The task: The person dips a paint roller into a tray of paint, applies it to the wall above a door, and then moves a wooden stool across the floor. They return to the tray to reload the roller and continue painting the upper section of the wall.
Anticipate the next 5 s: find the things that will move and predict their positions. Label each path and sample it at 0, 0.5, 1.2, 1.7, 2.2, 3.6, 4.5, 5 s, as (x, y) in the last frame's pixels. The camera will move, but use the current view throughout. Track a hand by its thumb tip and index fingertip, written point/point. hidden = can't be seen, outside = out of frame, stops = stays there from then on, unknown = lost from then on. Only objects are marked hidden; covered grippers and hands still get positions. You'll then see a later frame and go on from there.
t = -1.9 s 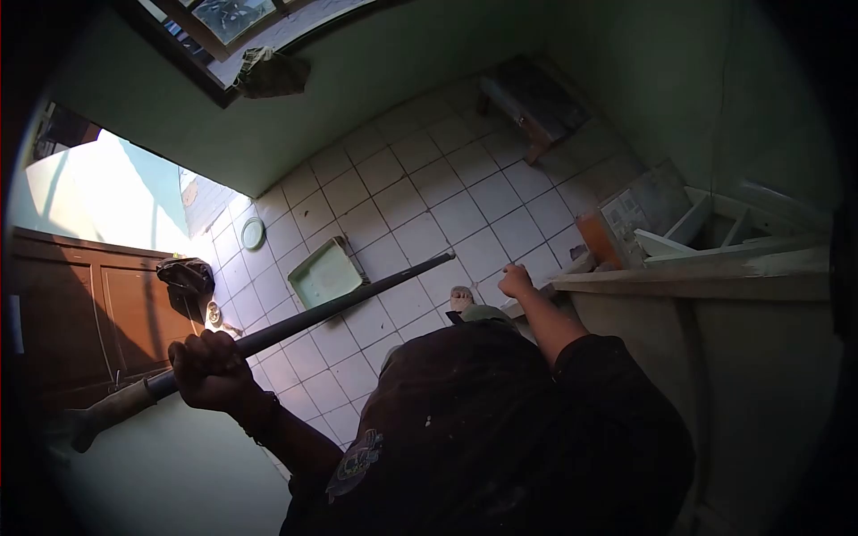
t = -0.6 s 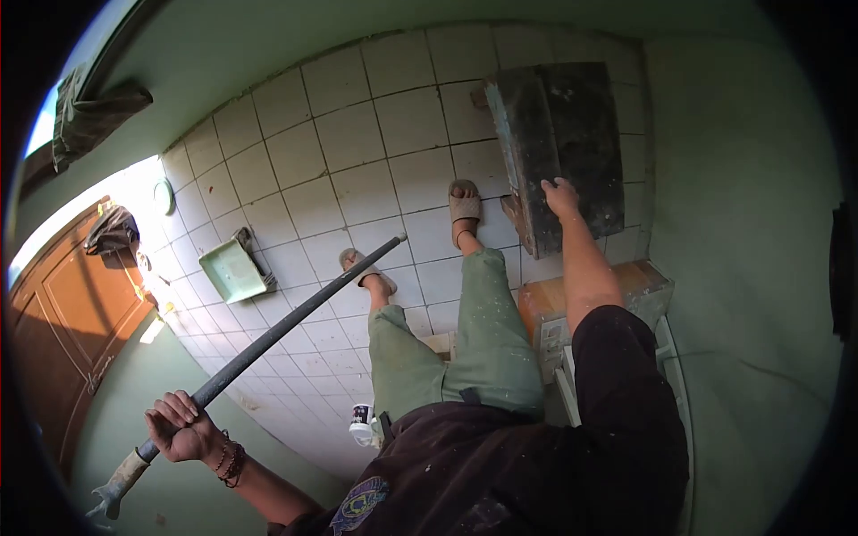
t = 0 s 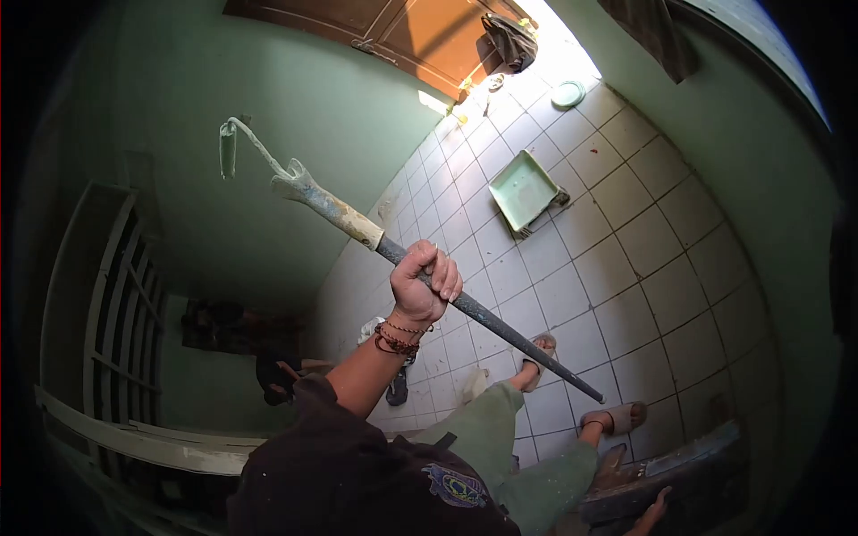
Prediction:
paint roller on long gray pole: (456, 296) (354, 237) (257, 242) (242, 257) (271, 254) (295, 211) (406, 198) (454, 171)
dark wooden stool: (666, 488) (664, 456) (478, 178) (390, 173) (379, 184) (416, 184) stops
left hand: (426, 244)/(424, 269) (336, 209)/(338, 225) (242, 244)/(244, 249) (222, 261)/(224, 262) (251, 262)/(253, 261) (280, 212)/(281, 214) (391, 195)/(406, 205) (410, 222)/(418, 231)
right hand: (670, 486)/(665, 486) (654, 450)/(650, 460) (459, 177)/(466, 187) (373, 177)/(383, 175) (361, 186)/(372, 183) (385, 185)/(388, 184) (363, 274)/(366, 282) (460, 198)/(475, 185)

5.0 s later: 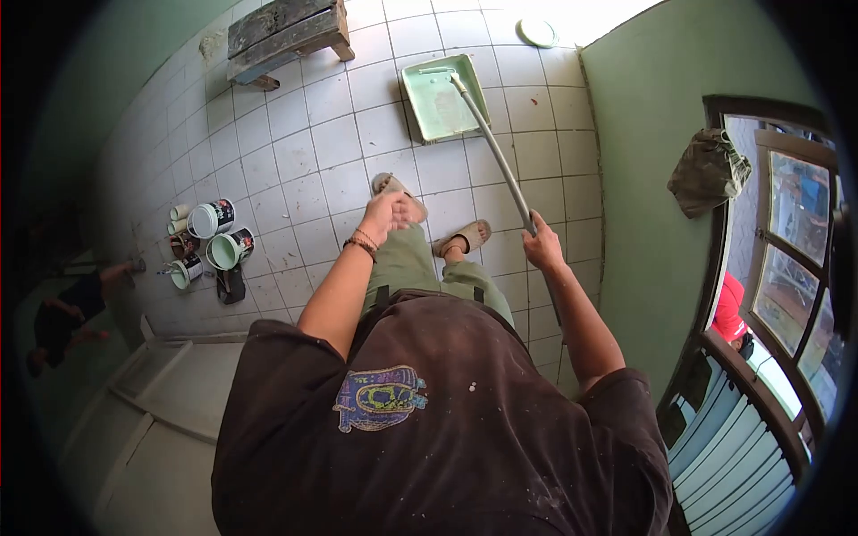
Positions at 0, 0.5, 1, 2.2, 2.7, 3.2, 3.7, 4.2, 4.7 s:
paint roller on long gray pole: (501, 161) (504, 145) (517, 189) (512, 162) (509, 147) (499, 143) (487, 138) (500, 155) (504, 171)
left hand: (399, 192)/(403, 202) (377, 226)/(378, 232) (438, 210)/(436, 214) (528, 230)/(535, 220) (522, 198)/(527, 191) (511, 199)/(519, 191) (504, 190)/(508, 186) (515, 212)/(524, 208) (516, 224)/(527, 220)
right hand: (526, 232)/(534, 211) (534, 203)/(534, 183) (552, 273)/(557, 253) (588, 328)/(583, 313) (579, 290)/(579, 276) (570, 294)/(572, 280) (559, 277)/(562, 265) (579, 309)/(580, 296) (568, 318)/(567, 305)

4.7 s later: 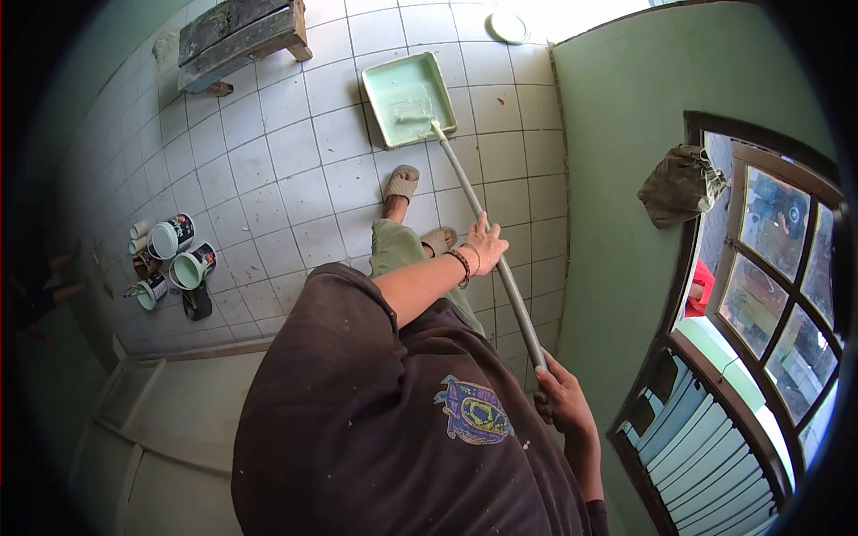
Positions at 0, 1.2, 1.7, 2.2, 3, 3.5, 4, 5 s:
paint roller on long gray pole: (476, 206) (479, 225) (472, 263) (447, 241) hidden hidden hidden hidden
left hand: (486, 255)/(497, 248) (490, 262)/(499, 253) (457, 277)/(456, 256) (348, 238)/(340, 224) (160, 77)/(168, 73) unknown
right hand: (540, 369)/(539, 350) (534, 378)/(543, 356) (509, 388)/(514, 388) (499, 398)/(508, 396) (215, 59)/(223, 69) unknown

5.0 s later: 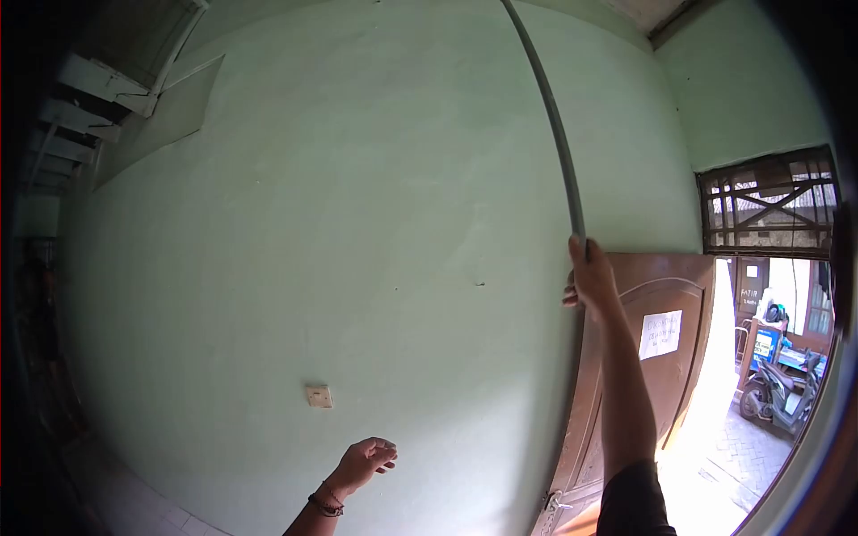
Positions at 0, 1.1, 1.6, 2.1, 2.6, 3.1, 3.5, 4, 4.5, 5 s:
paint roller on long gray pole: (550, 100) (552, 100) (548, 79) (553, 115) (551, 117) (522, 70) (529, 120) (508, 70) (531, 185) (509, 88)
left hand: (392, 451)/(394, 450) (451, 444)/(453, 444) (421, 449)/(422, 447) (425, 456)/(428, 456) (437, 466)/(439, 467) (426, 471)/(429, 470) (436, 485)/(439, 485) (408, 487)/(412, 487) (415, 500)/(419, 501) (392, 501)/(398, 501)
right hand: (574, 238)/(574, 251) (577, 192)/(582, 175) (578, 152)/(584, 136) (586, 229)/(596, 205) (584, 233)/(592, 211) (552, 142)/(553, 128) (568, 243)/(575, 220) (547, 144)/(553, 129) (564, 354)/(577, 324) (558, 192)/(565, 164)

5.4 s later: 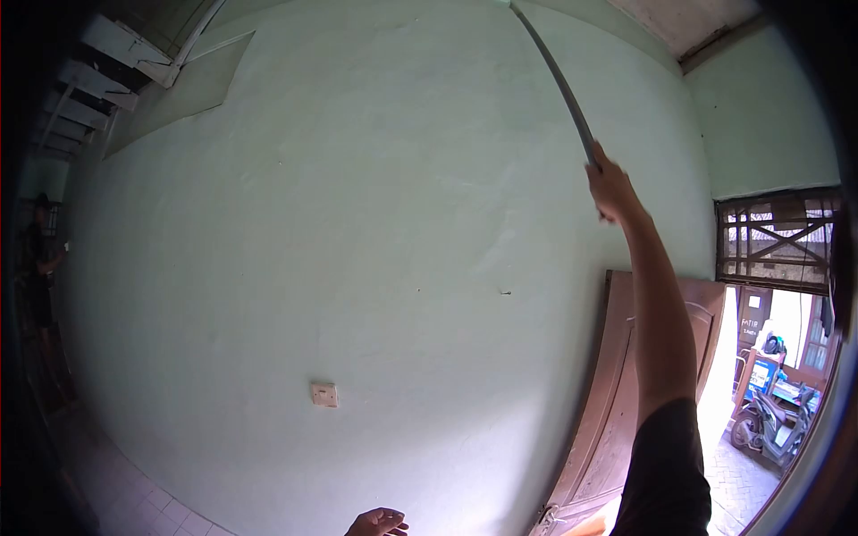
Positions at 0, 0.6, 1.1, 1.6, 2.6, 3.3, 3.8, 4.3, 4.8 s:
paint roller on long gray pole: (555, 71) (564, 91) (579, 193) (574, 185) (524, 95) (502, 96) (498, 181) (486, 84) (512, 196)
left hand: (401, 516)/(405, 517) (440, 518)/(441, 518) (476, 499)/(477, 499) (561, 451)/(567, 445) (508, 396)/(492, 366) (404, 437)/(401, 412) (401, 454)/(402, 436) (369, 459)/(373, 450) (370, 477)/(374, 469)
right hand: (590, 166)/(595, 145) (594, 188)/(599, 167) (600, 349)/(590, 349) (595, 352)/(580, 365) (538, 173)/(526, 205) (531, 188)/(526, 224) (506, 347)/(494, 377) (506, 171)/(497, 205) (524, 377)/(513, 408)

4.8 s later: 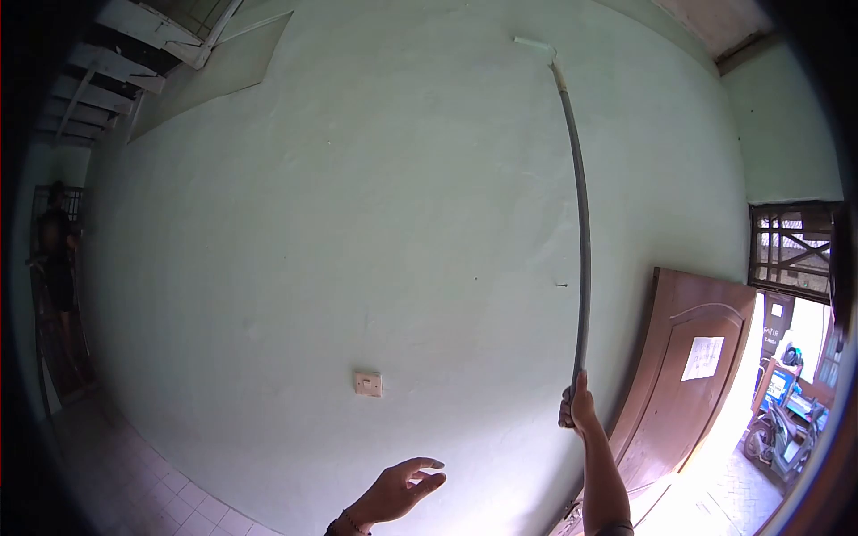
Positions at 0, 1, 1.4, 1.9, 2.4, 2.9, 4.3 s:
paint roller on long gray pole: (581, 188) (535, 95) (526, 59) (533, 163) (501, 45) (510, 98) (545, 122)
left hand: (442, 476)/(441, 467) (422, 474)/(423, 466) (396, 475)/(397, 468) (410, 495)/(413, 488) (383, 486)/(385, 480) (380, 502)/(382, 493) (459, 500)/(454, 491)
right hand: (585, 370)/(572, 401) (556, 214)/(547, 251) (555, 145)/(550, 182) (543, 348)/(536, 380) (531, 128)/(529, 167) (537, 241)/(527, 279) (558, 259)/(544, 295)

